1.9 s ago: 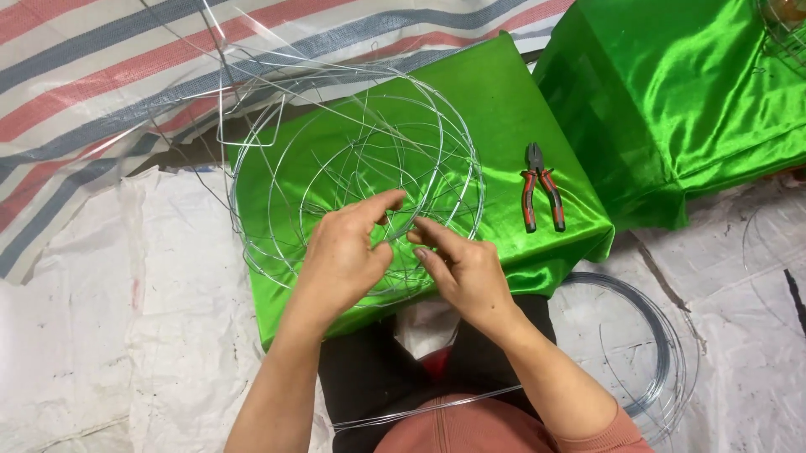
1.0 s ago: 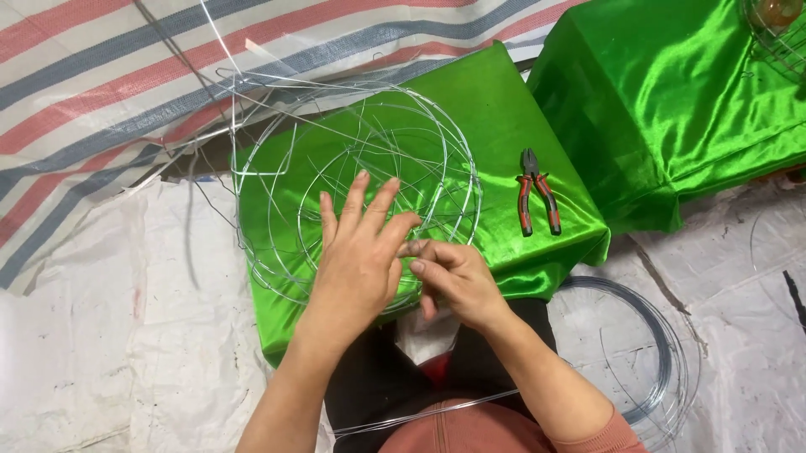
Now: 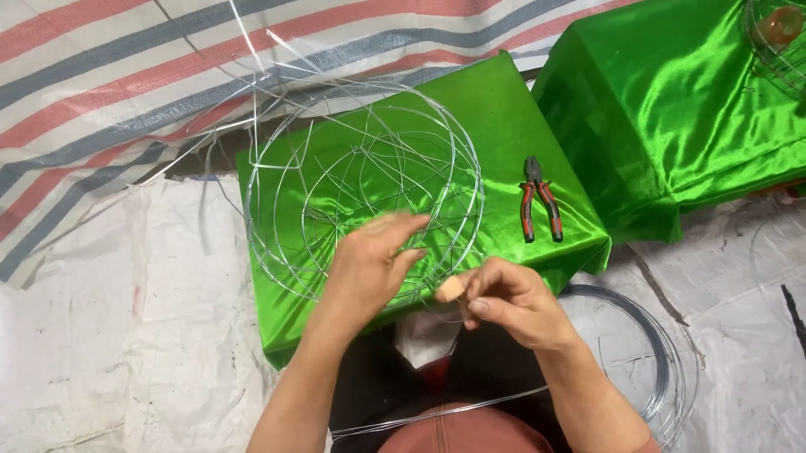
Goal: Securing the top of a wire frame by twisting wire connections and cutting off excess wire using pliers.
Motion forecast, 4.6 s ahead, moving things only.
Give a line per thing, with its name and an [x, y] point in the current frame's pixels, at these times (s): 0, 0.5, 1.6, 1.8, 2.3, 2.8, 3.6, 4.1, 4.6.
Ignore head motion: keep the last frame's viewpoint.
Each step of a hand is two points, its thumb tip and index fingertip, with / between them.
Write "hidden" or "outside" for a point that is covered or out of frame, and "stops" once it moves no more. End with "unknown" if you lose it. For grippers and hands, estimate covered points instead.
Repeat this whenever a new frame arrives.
round silver wire frame: [363, 196] [364, 203] [362, 204] [348, 209] [351, 204] [353, 203] [352, 202] stops
left hand: [418, 251]/[429, 221] [412, 249]/[420, 230] [407, 254]/[386, 231] [381, 256]/[372, 245] [319, 267]/[306, 255] [309, 264]/[293, 244] [332, 244]/[326, 226] [287, 234]/[286, 206] [375, 289]/[378, 268]
right hand: [473, 303]/[475, 302] [437, 255]/[430, 233] [452, 389]/[458, 400] [402, 256]/[395, 254] [377, 223]/[359, 222] [369, 225]/[369, 231] [384, 263]/[375, 248] [349, 256]/[352, 253] [372, 256]/[374, 233]

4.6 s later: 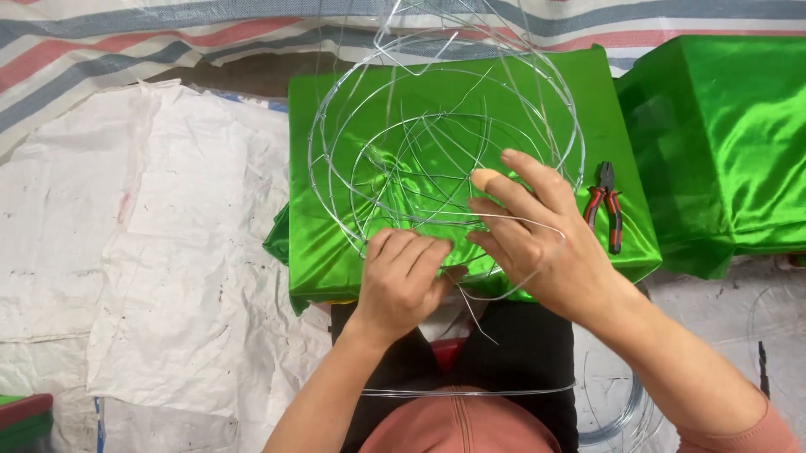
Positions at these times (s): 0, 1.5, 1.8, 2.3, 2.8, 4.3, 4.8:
left hand: [450, 260]/[456, 239] [461, 258]/[452, 268] [463, 263]/[453, 265] [446, 233]/[433, 245] [446, 223]/[435, 239] [454, 240]/[439, 247] [457, 239]/[442, 246]
right hand: [465, 224]/[475, 201] [453, 198]/[474, 207] [452, 195]/[466, 196] [447, 189]/[459, 202] [454, 197]/[457, 191] [466, 201]/[443, 192] [467, 270]/[452, 241]

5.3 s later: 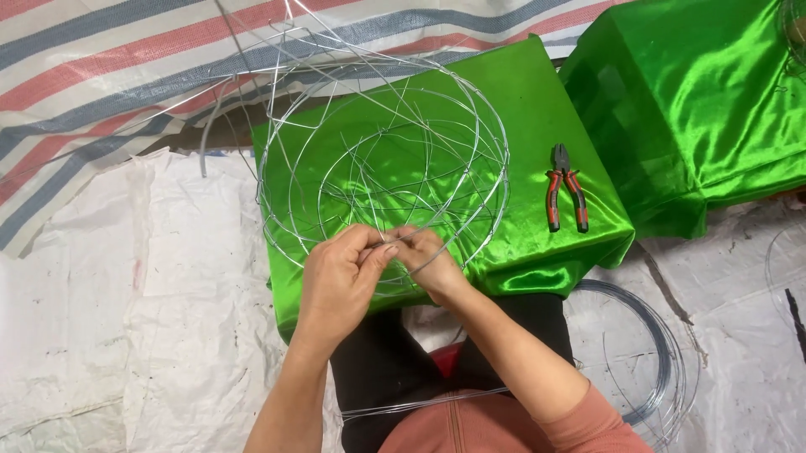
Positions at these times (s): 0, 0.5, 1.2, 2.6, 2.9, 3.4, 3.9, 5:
round silver wire frame: [383, 174] [382, 173] [387, 179] [388, 182] [383, 183] [382, 179] [380, 184] [378, 191]
left hand: [394, 248]/[387, 258] [354, 285]/[346, 277] [380, 286]/[386, 239] [391, 286]/[397, 252] [387, 290]/[395, 249] [393, 290]/[373, 220] [399, 294]/[380, 227] [404, 294]/[402, 271]
right hand: [384, 241]/[378, 235] [401, 245]/[388, 235] [398, 250]/[385, 237] [396, 223]/[393, 211] [385, 216]/[410, 170] [416, 299]/[420, 240] [412, 268]/[414, 240] [408, 264]/[403, 258]

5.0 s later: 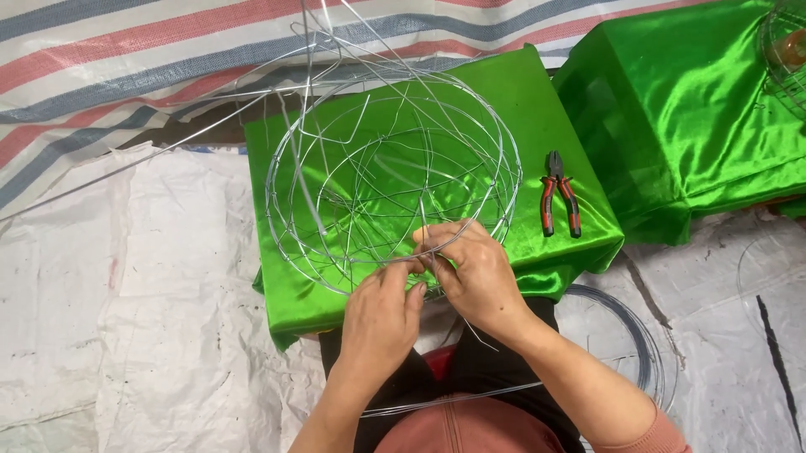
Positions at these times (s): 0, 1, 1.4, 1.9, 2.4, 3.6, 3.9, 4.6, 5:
round silver wire frame: [393, 186] [396, 183] [395, 181] [395, 182] [401, 188] [408, 189] [407, 187] [417, 191] [416, 194]
left hand: [418, 290]/[417, 267] [392, 291]/[381, 287] [387, 270]/[380, 272] [394, 328]/[367, 283] [394, 313]/[400, 279] [411, 343]/[426, 319] [409, 388]/[432, 369] [497, 423]/[490, 403] [344, 334]/[346, 301]
right hand: [423, 260]/[418, 254] [433, 291]/[426, 282] [428, 288]/[422, 280] [420, 294]/[416, 278] [447, 288]/[439, 258] [426, 274]/[453, 266] [422, 280]/[450, 274] [418, 278]/[450, 274] [417, 290]/[454, 280]

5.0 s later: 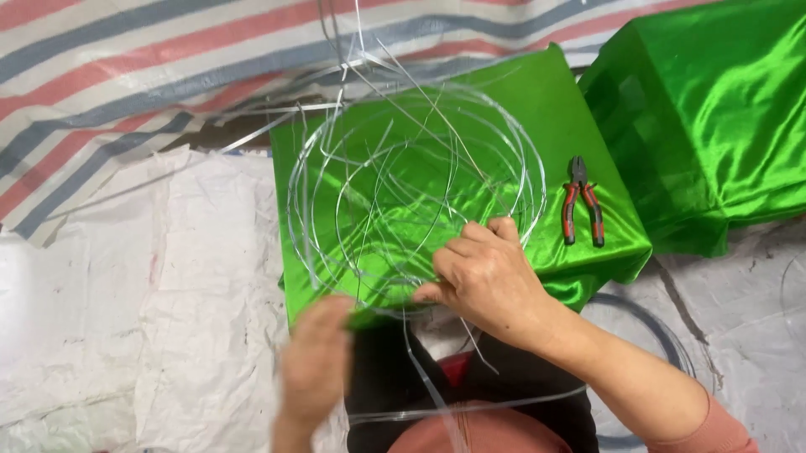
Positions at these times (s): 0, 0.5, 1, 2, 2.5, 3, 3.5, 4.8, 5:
round silver wire frame: [417, 198] [413, 193] [409, 203] [418, 195] [414, 178] [424, 172] [403, 175] [404, 181] [406, 186]
left hand: [345, 333]/[347, 301] [434, 351]/[420, 322] [438, 429]/[438, 417] [345, 246]/[392, 242] [417, 263]/[414, 263] [401, 266]/[392, 233] [422, 263]/[422, 256] [410, 255]/[416, 227] [405, 261]/[416, 240]
right hand: [416, 292]/[453, 284] [424, 287]/[425, 269] [417, 292]/[430, 293] [416, 285]/[437, 289] [571, 243]/[567, 238] [551, 234]/[557, 217] [426, 240]/[410, 219] [415, 278]/[422, 273] [426, 303]/[424, 273]

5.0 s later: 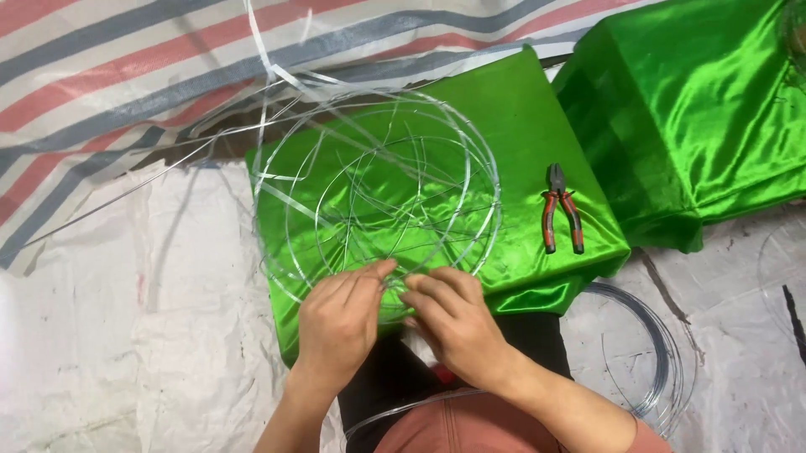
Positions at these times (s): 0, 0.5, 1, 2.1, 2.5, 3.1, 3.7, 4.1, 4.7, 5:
red and black pliers: [559, 205] [559, 198] [564, 200] [472, 331] [585, 234] [533, 221] stops
left hand: [380, 284]/[389, 262] [390, 286]/[399, 268] [377, 271]/[389, 236] [375, 323]/[360, 306] [384, 293]/[380, 252] [397, 281]/[396, 261] [417, 341]/[412, 337] [406, 305]/[396, 251] [396, 301]/[392, 290] [402, 299]/[390, 290]
right hand: [407, 321]/[402, 292] [539, 232]/[557, 227] [568, 228]/[575, 231] [498, 400]/[501, 387] [575, 284]/[580, 273] [476, 299]/[467, 290] [398, 270]/[401, 264] [415, 269]/[403, 250] [411, 307]/[413, 289] [413, 308]/[400, 289]

